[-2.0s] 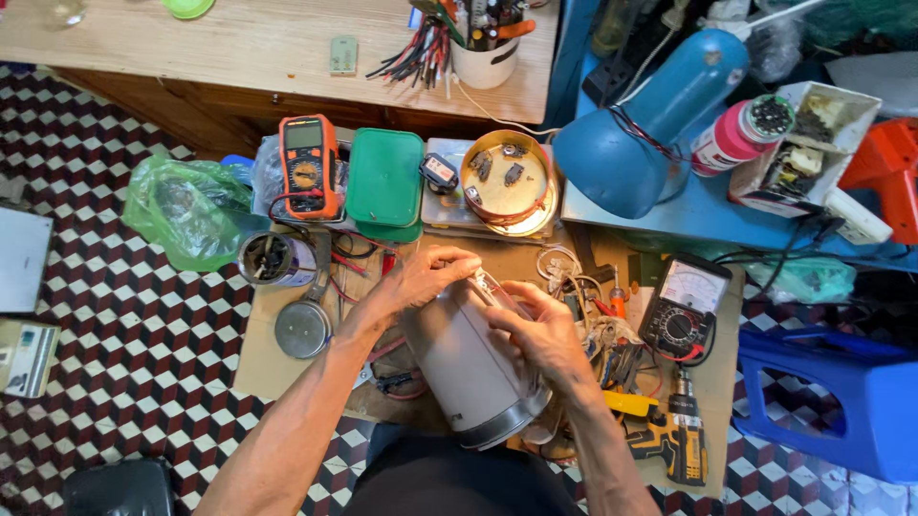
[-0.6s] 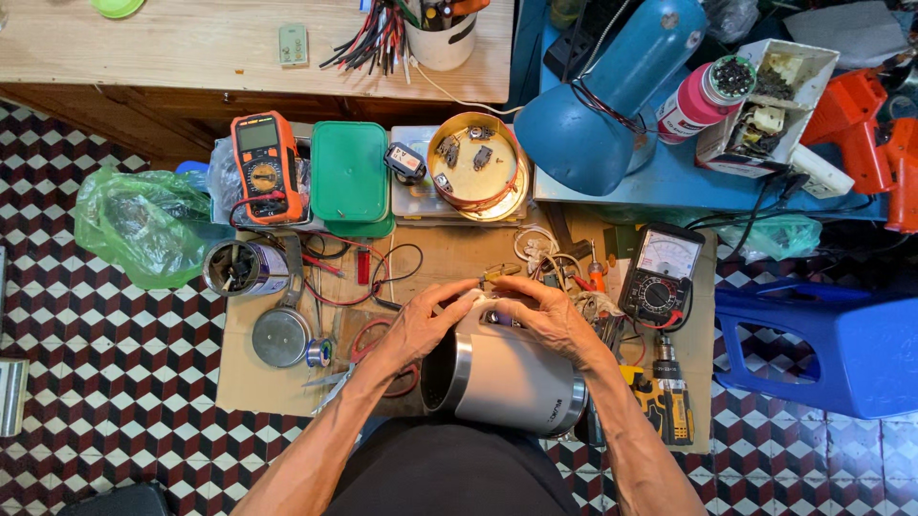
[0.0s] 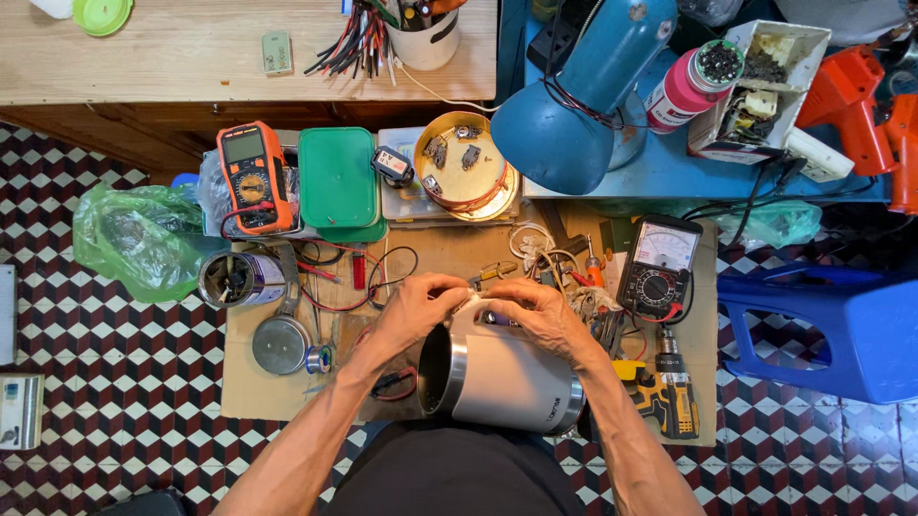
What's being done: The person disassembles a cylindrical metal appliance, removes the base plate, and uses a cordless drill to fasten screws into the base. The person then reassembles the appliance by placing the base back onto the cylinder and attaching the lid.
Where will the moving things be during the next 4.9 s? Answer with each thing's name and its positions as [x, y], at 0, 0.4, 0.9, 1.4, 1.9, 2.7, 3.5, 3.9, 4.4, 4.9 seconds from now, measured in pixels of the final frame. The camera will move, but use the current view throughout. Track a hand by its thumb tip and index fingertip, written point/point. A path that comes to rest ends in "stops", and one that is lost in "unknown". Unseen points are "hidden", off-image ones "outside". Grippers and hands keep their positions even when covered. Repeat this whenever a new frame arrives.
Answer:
steel electric kettle body: [499, 376] [496, 372] [488, 370] [479, 369] [465, 376] [467, 371] [466, 374] [470, 382] [481, 393] [485, 392]
left hand: [463, 291]/[465, 290] [458, 292]/[460, 289] [457, 299]/[458, 293] [452, 318]/[452, 298] [440, 345]/[444, 328] [446, 337]/[455, 319] [443, 347]/[445, 322] [444, 346]/[446, 325] [453, 343]/[460, 327] [440, 371]/[430, 325]
right hand: [493, 307]/[485, 298] [496, 307]/[487, 296] [492, 317]/[484, 302] [490, 334]/[486, 308] [481, 363]/[478, 335] [483, 357]/[479, 330] [481, 357]/[477, 330] [479, 351]/[480, 326] [484, 349]/[484, 329] [480, 353]/[482, 318]

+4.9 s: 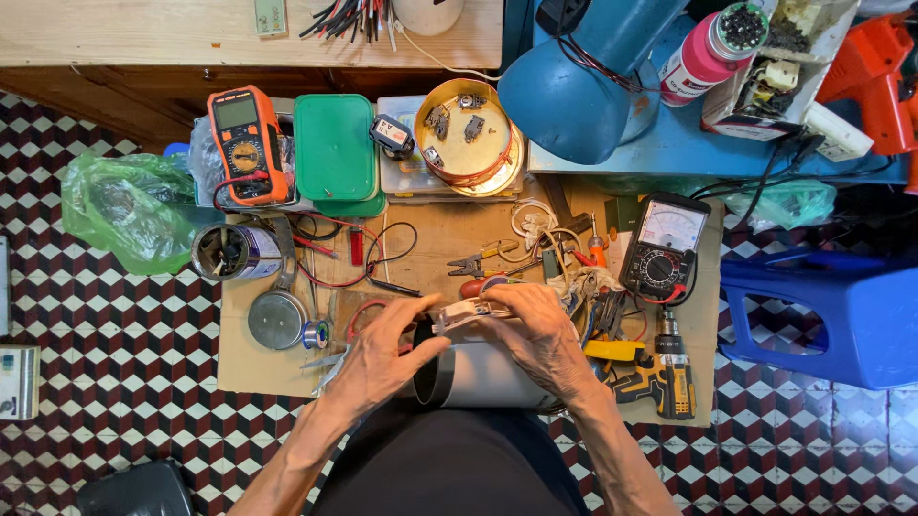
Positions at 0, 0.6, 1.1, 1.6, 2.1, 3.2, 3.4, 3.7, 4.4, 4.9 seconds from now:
steel electric kettle body: [485, 368] [492, 362] [496, 359] [484, 349] [380, 319] stops
grey kettle lid with handle strip: [277, 318] [277, 318] [277, 318] [277, 318] [277, 318] [277, 318] [265, 313] [213, 335] [252, 397] [302, 384]
left hand: [439, 347]/[430, 301] [455, 330]/[452, 289] [467, 326]/[468, 286] [458, 379]/[427, 343] [356, 400]/[361, 375] [266, 310]/[216, 297] [244, 307]/[237, 301] [168, 332]/[182, 318] [177, 367]/[207, 350] [200, 355]/[248, 338]
right hand: [480, 330]/[484, 294] [496, 307]/[496, 281] [500, 303]/[502, 278] [519, 329]/[512, 289] [456, 381]/[462, 345] [466, 381]/[504, 340] [469, 382]/[505, 343] [483, 363]/[512, 335] [414, 289]/[415, 288] [450, 303]/[450, 321]

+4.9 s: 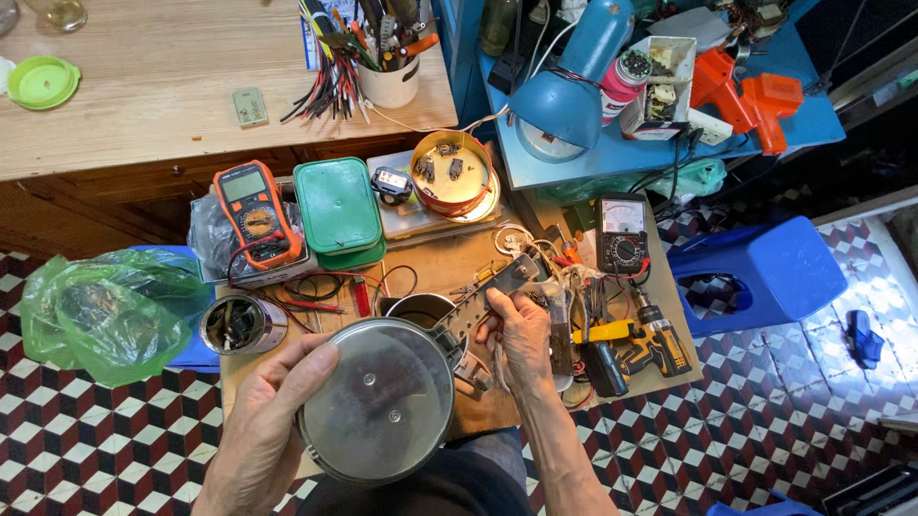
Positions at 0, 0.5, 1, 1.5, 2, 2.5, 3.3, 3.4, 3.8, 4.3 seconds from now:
grey kettle lid with handle strip: [379, 400] [354, 352] [375, 315] [421, 341] [438, 351] [435, 352] [432, 348] stops
left hand: [324, 352]/[348, 342] [342, 376]/[346, 334] [354, 360]/[354, 332] [387, 379]/[402, 354] [442, 409]/[466, 316] [429, 401]/[464, 313] [420, 399]/[456, 311] [421, 400]/[456, 313] [428, 401]/[443, 310] [429, 401]/[440, 307]
right hand: [494, 291]/[496, 308] [518, 287]/[504, 282] [554, 356]/[546, 334] [519, 432]/[526, 412] [499, 431]/[516, 390] [489, 417]/[497, 389] [474, 413]/[485, 381] [474, 413]/[484, 380] [463, 405]/[479, 374] [463, 403]/[479, 368]

